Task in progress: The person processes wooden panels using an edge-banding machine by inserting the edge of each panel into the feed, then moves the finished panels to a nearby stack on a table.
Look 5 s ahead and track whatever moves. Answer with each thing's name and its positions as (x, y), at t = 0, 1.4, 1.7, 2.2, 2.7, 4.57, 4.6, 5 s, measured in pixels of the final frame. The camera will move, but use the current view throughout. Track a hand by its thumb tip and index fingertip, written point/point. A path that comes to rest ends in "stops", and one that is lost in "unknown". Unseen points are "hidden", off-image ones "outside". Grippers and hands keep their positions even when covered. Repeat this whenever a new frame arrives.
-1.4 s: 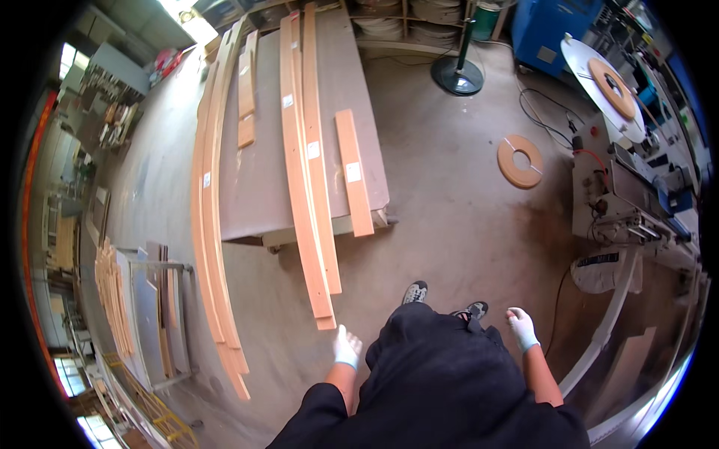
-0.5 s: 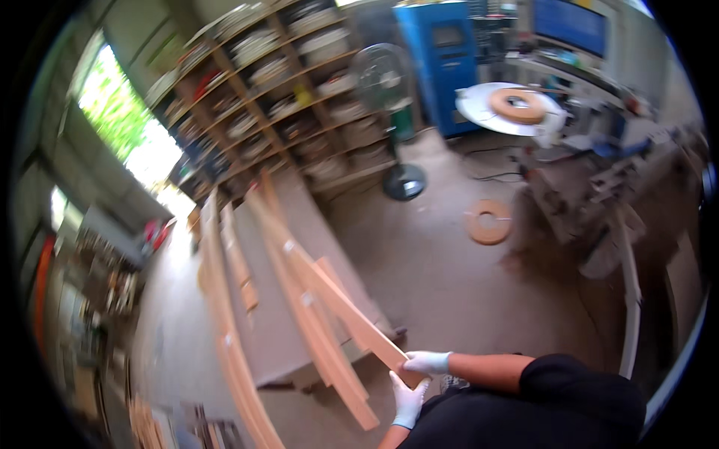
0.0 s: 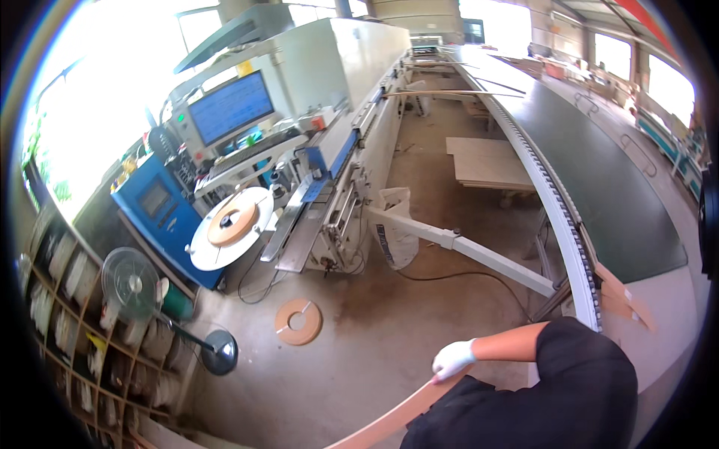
long wooden panel with white label: (388, 424) (373, 247) (346, 234) (346, 216) (360, 217) (401, 173) (399, 169) (468, 114)
left hand: outside (418, 247)/(433, 250) (412, 261)/(413, 261) (327, 240)/(338, 244) (332, 233)/(341, 237) (350, 187)/(356, 193) (353, 190)/(358, 195) (352, 263)/(355, 268)
right hand: (429, 382)/(440, 374) (550, 249)/(544, 235) (394, 244)/(395, 241) (405, 237)/(417, 238) (412, 231)/(424, 234) (405, 174)/(406, 174) (405, 172)/(405, 170) (434, 210)/(440, 213)

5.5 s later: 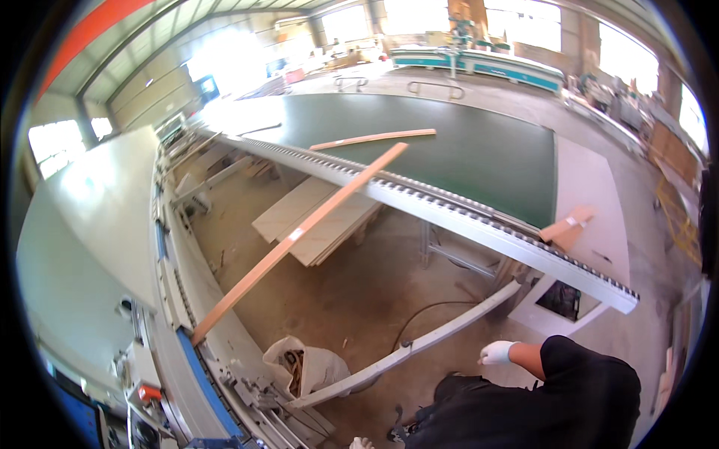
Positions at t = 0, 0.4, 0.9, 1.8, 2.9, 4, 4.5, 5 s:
long wooden panel with red and green sticker: hidden hidden hidden hidden hidden (548, 376) (492, 376) (452, 406)
left hand: (355, 439)/(361, 437) (407, 432)/(404, 432) outside outside unknown
right hand: (477, 362)/(484, 359) (498, 354)/(502, 355) (509, 350)/(510, 348) (544, 414)/(537, 413) (580, 378)/(577, 376) (583, 255)/(581, 255) (528, 349)/(517, 328) (511, 336)/(495, 320)

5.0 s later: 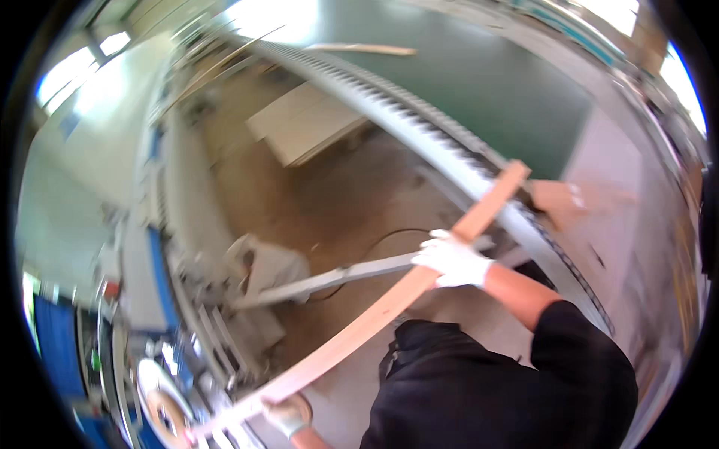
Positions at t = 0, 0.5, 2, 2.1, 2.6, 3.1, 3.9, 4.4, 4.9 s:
long wooden panel with red and green sticker: (354, 335) (346, 330) (377, 274) (377, 273) (377, 276) (366, 272) (347, 229) (308, 199) (354, 80)
left hand: (260, 399)/(265, 388) (343, 332)/(352, 326) (243, 351)/(250, 343) (241, 349)/(247, 341) (237, 347)/(243, 340) (235, 343)/(241, 334) (234, 296)/(238, 295) (231, 296)/(238, 291) (289, 329)/(299, 329)
right hand: (435, 284)/(420, 259) (370, 315)/(358, 299) (367, 268)/(385, 262) (368, 265)/(385, 259) (331, 278)/(349, 267) (300, 290)/(315, 280) (283, 238)/(294, 234) (235, 234)/(231, 222) (420, 349)/(430, 348)

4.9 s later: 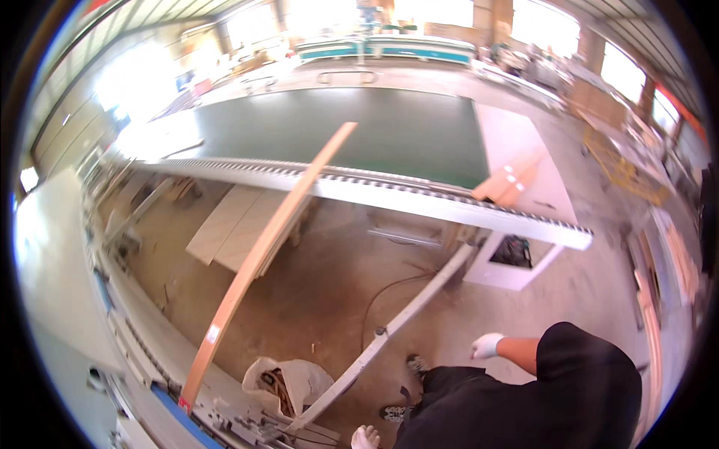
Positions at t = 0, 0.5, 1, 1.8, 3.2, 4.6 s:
pair of wooden panels: (506, 176) (506, 176) (506, 176) (514, 180) (565, 185) (615, 257)
left hand: (359, 428)/(365, 424) (414, 305)/(409, 300) (513, 223)/(506, 214) (494, 192)/(482, 190) (565, 203)/(568, 208) (612, 278)/(612, 282)
right hand: (469, 355)/(474, 350) (507, 347)/(502, 347) (561, 269)/(558, 268) (553, 240)/(553, 232) (573, 223)/(578, 215) (583, 309)/(582, 316)

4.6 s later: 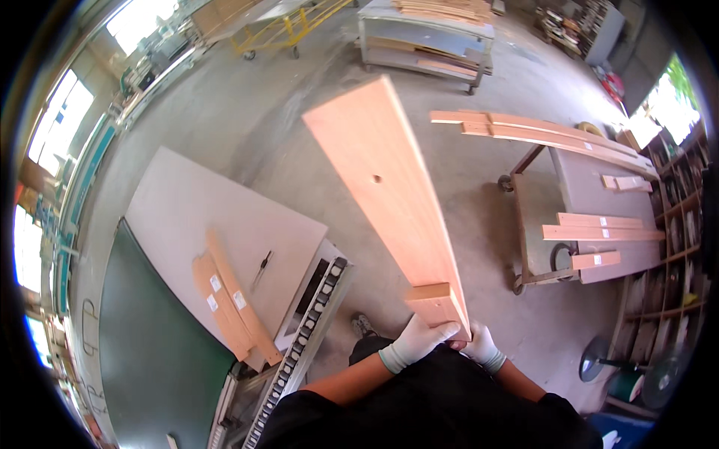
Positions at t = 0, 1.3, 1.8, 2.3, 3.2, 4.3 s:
pair of wooden panels: (416, 247) (396, 237) (444, 255) (491, 238) (535, 171) (559, 179)
short wooden panel with white label: (238, 297) (223, 271) (262, 230) (325, 173) (231, 273) hidden
left hand: (451, 317)/(454, 306) (245, 282)/(234, 279) (277, 276)/(258, 260) (305, 247)/(281, 224) (251, 300)/(234, 299) (476, 146)/(482, 146)
right hand: (449, 342)/(453, 325) (434, 319)/(440, 313) (452, 316)/(461, 314) (479, 308)/(482, 307) (534, 229)/(532, 226) (646, 221)/(636, 212)

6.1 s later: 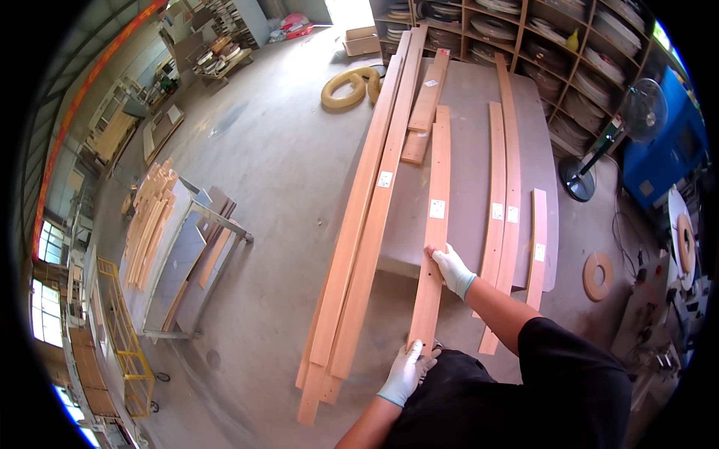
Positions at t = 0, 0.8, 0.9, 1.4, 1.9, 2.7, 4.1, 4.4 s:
left hand: (417, 338)/(421, 337) (381, 441)/(377, 438) outside outside outside outside outside outside
right hand: (429, 244)/(431, 243) (441, 394)/(433, 395) (440, 384)/(434, 387) (423, 404)/(423, 405) (432, 414)/(432, 409) outside outside unknown

